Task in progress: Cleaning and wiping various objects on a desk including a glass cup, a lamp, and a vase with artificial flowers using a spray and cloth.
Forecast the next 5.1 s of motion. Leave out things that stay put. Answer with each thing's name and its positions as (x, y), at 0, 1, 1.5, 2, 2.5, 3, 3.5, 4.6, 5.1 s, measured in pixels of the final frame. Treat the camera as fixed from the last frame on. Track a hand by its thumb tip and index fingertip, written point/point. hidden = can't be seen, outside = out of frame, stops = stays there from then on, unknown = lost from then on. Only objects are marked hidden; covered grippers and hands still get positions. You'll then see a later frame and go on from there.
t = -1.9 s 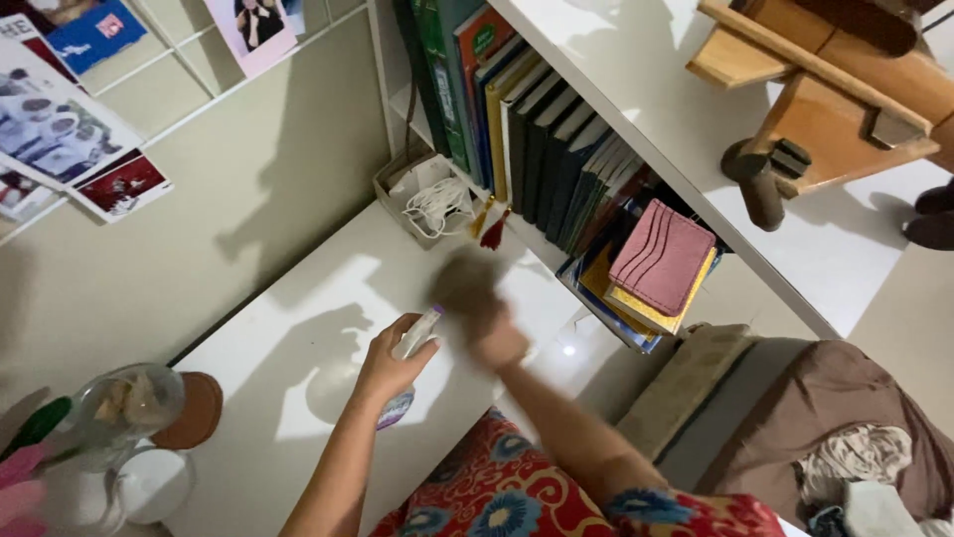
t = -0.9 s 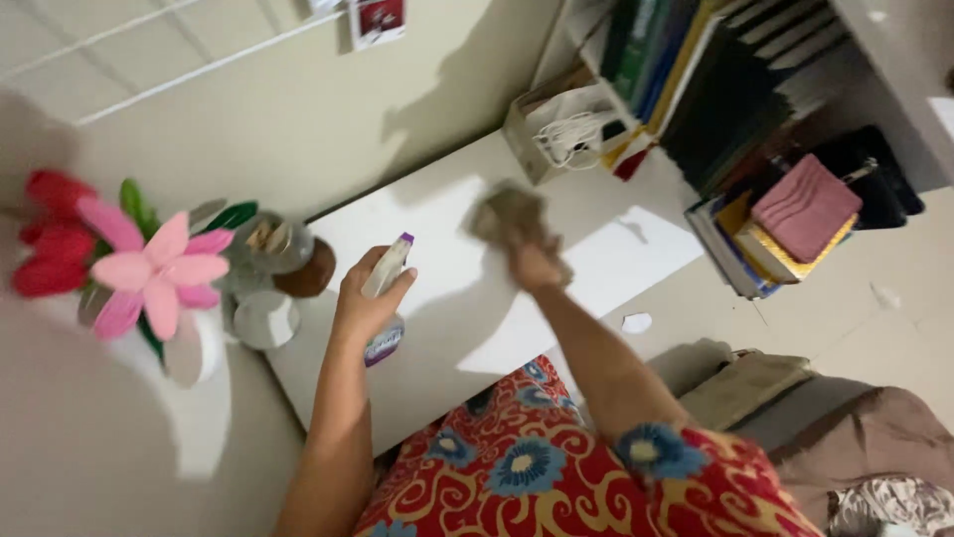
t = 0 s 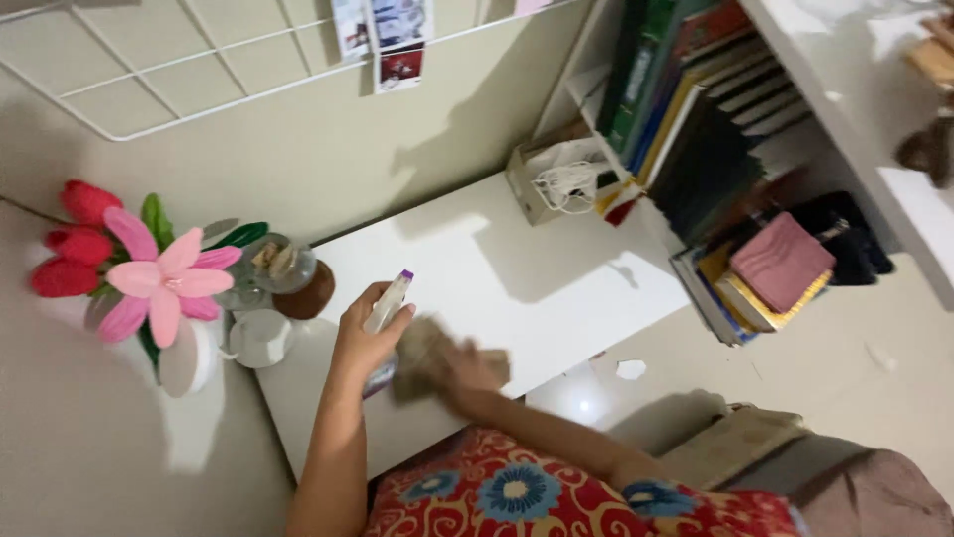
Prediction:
clear spray bottle with purple nozzle: (383, 337) (394, 355) (387, 361) (387, 349) (389, 342) (382, 321) (462, 318) (618, 357) (617, 328)
olive-brown cloth: (438, 362) (578, 297) (446, 335) (444, 332) (445, 356) (447, 253) (550, 321) (629, 435) (601, 423)
left hand: (411, 307)/(399, 291) (435, 334)/(427, 322) (420, 326)/(409, 310) (414, 313)/(401, 306) (414, 303)/(405, 299) (404, 297)/(391, 281) (493, 303)/(485, 275) (649, 359)/(643, 330) (625, 369)/(592, 311)
right hand: (443, 368)/(437, 333) (573, 324)/(578, 297) (448, 353)/(423, 325) (432, 345)/(401, 323) (426, 400)/(410, 352) (442, 276)/(450, 247) (540, 351)/(545, 320) (642, 439)/(638, 422) (615, 434)/(608, 417)

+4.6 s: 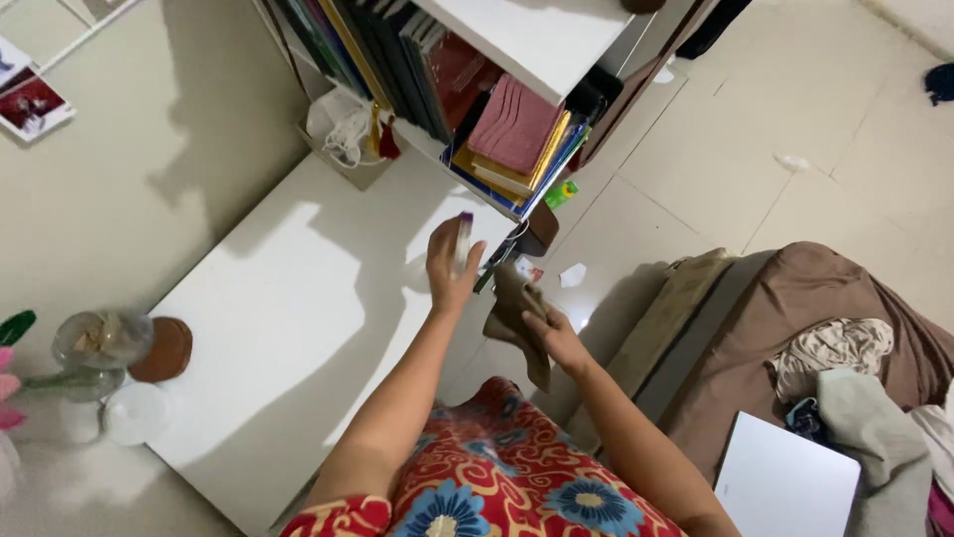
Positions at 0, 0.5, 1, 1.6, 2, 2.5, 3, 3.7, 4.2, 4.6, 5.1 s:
clear spray bottle with purple nozzle: (459, 257) (441, 239) stops
olive-brown cloth: (517, 318) (490, 320) (304, 310) (302, 266) (282, 256) (557, 289) (789, 276) (894, 324) (915, 298) (866, 354) (926, 370)
round glass cup with dried bits: (101, 342) (101, 342) (101, 342) (133, 316) (231, 245) (489, 227) (724, 289) (781, 274) (789, 306) (769, 275) (814, 299)
left hand: (481, 244)/(463, 221) (465, 264)/(407, 228) (180, 325)/(74, 376) (170, 304)/(76, 333) (289, 256)/(199, 222) (545, 273)/(480, 193) (733, 359)/(710, 247) (774, 274)/(765, 240) (761, 264)/(771, 278) (748, 273)/(767, 265) (797, 268)/(808, 248)
right hand: (525, 315)/(524, 302) (503, 323)/(494, 312) (319, 308)/(305, 300) (316, 264)/(309, 260) (304, 303)/(280, 221) (541, 344)/(613, 239) (795, 307)/(765, 262) (809, 351)/(947, 317) (892, 329)/(908, 295) (811, 369)/(939, 351) (851, 371)/outside

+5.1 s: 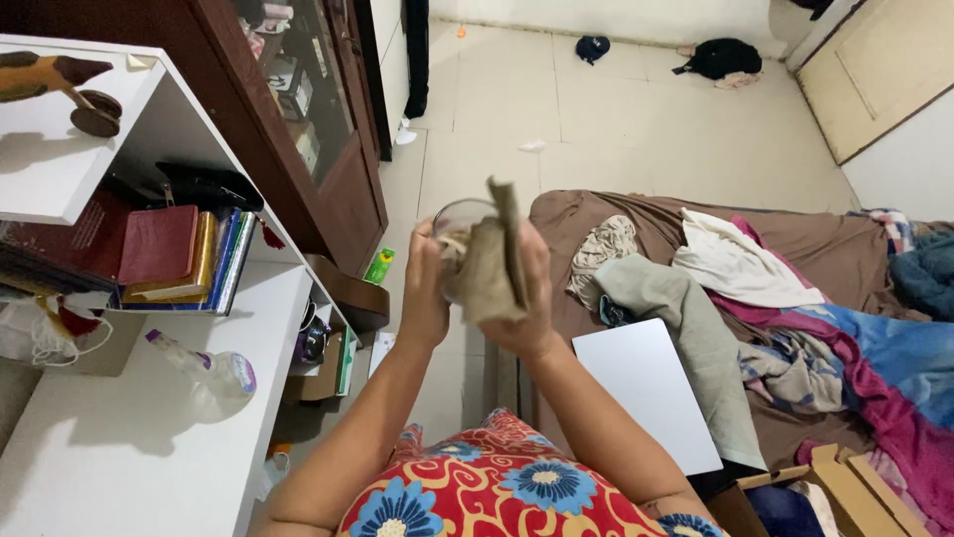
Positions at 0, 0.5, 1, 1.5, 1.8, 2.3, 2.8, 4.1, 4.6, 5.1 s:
olive-brown cloth: (493, 260) (512, 244) (512, 198) (506, 203) (546, 196) (522, 229) (501, 239) (490, 280) (496, 296) (488, 245)
round glass cup with dried bits: (462, 246) (452, 257) (459, 249) (455, 264) (452, 275) (476, 292) (440, 244) (462, 248) (469, 269) (437, 239)
left hand: (422, 235)/(440, 214) (419, 255)/(460, 229) (480, 293)/(450, 221) (467, 315)/(433, 221) (454, 329)/(437, 245) (452, 302)/(466, 238) (439, 266)/(414, 231) (491, 293)/(457, 212) (482, 307)/(470, 226) (467, 265)/(418, 199)
right hand: (469, 287)/(531, 220) (499, 279)/(506, 241) (503, 239)/(513, 207) (520, 234)/(498, 213) (558, 216)/(550, 189) (544, 262)/(540, 219) (499, 262)/(484, 240) (504, 231)/(452, 235) (505, 236)/(462, 245) (478, 282)/(511, 232)

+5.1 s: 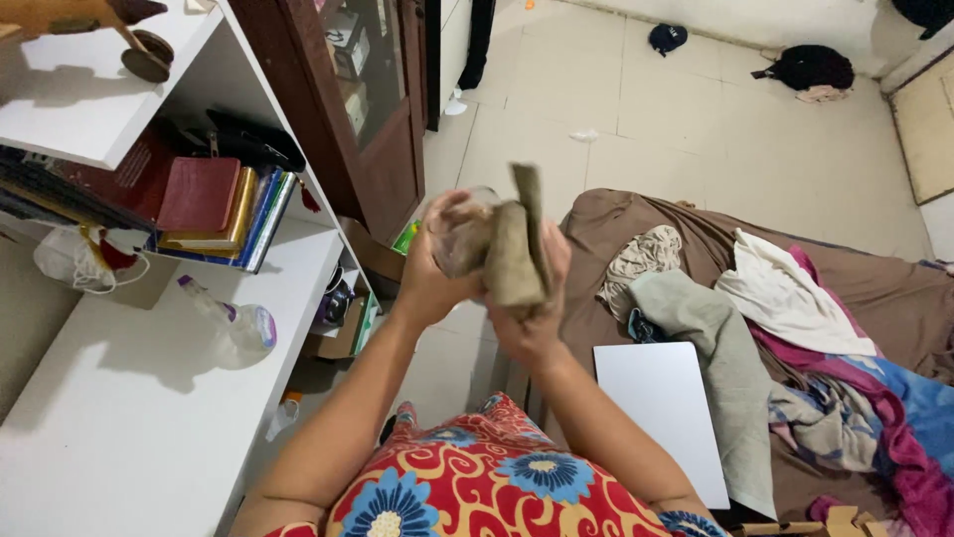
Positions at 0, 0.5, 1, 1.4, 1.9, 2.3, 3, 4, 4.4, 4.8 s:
olive-brown cloth: (517, 249) (497, 211) (487, 209) (388, 264) (175, 339) (135, 358) (133, 373) (74, 419) outside (52, 351)
round glass cup with dried bits: (465, 233) (476, 283) (457, 272) (335, 305) (122, 420) (128, 416) (157, 405) stops
round brown coaster: hidden hidden hidden outside outside outside outside (7, 501) outside (39, 365)
left hand: (492, 265)/(453, 188) (492, 338)/(473, 228) (477, 316)/(440, 215) (380, 336)/(308, 267) (162, 449)/(88, 376) (175, 410)/(84, 412) (196, 431)/(97, 412) (64, 466)/outside outside outside/(51, 263)
right hand: (500, 285)/(545, 240) (519, 229)/(453, 242) (513, 231)/(477, 231) (393, 277)/(368, 275) (195, 331)/(174, 354) (136, 356)/(147, 332) (120, 368)/(131, 342) (68, 416)/(74, 404) (13, 453)/outside (114, 392)/(43, 308)

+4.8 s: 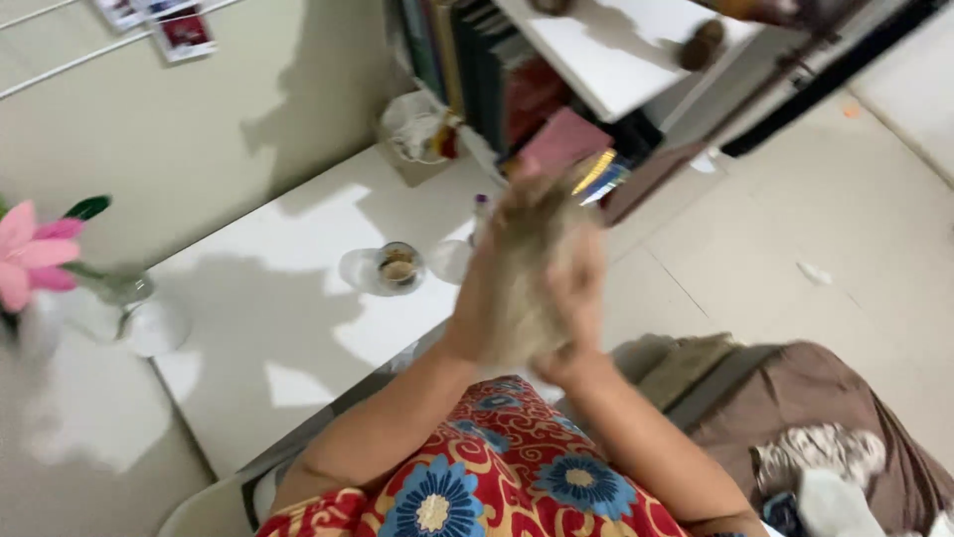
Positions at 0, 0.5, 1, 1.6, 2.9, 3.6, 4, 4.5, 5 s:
olive-brown cloth: (529, 268) (741, 319) (831, 374) (830, 357) (585, 365) (364, 333) (296, 321) (277, 318) (261, 294)
round brown coaster: (509, 267) (724, 281) (805, 341) (747, 339) (512, 354) (365, 323) hidden hidden hidden
white gooseneck desk lamp: (112, 325) (112, 325) (112, 325) (112, 325) (112, 325) (112, 325) (112, 325) (123, 334) (227, 318)
left hand: (496, 243)/(546, 190) (699, 266)/(729, 220) (819, 306)/(862, 290) (765, 328)/(764, 309) (506, 363)/(524, 333) (386, 341)/(370, 314) (194, 339)/(172, 349) (143, 333)/(133, 332) (248, 339)/(247, 338)
right hand: (529, 321)/(568, 243) (715, 367)/(756, 300) (817, 406)/(877, 364) (808, 375)/(815, 353) (597, 359)/(581, 353) (367, 344)/(362, 330) (288, 313)/(294, 317) (268, 308)/(279, 308) (244, 311)/(253, 286)

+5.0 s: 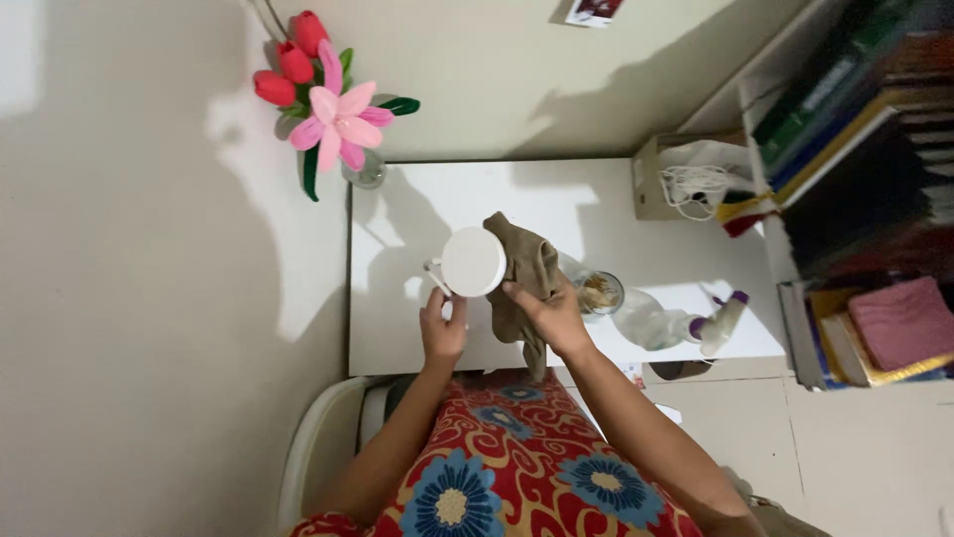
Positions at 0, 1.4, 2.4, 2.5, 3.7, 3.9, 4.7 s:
olive-brown cloth: (523, 280) outside outside outside outside outside outside
white gooseneck desk lamp: (459, 270) outside outside outside outside outside outside
left hand: (462, 296)/(457, 292) outside outside outside outside outside outside
right hand: (507, 289)/(515, 266) outside outside outside outside outside outside

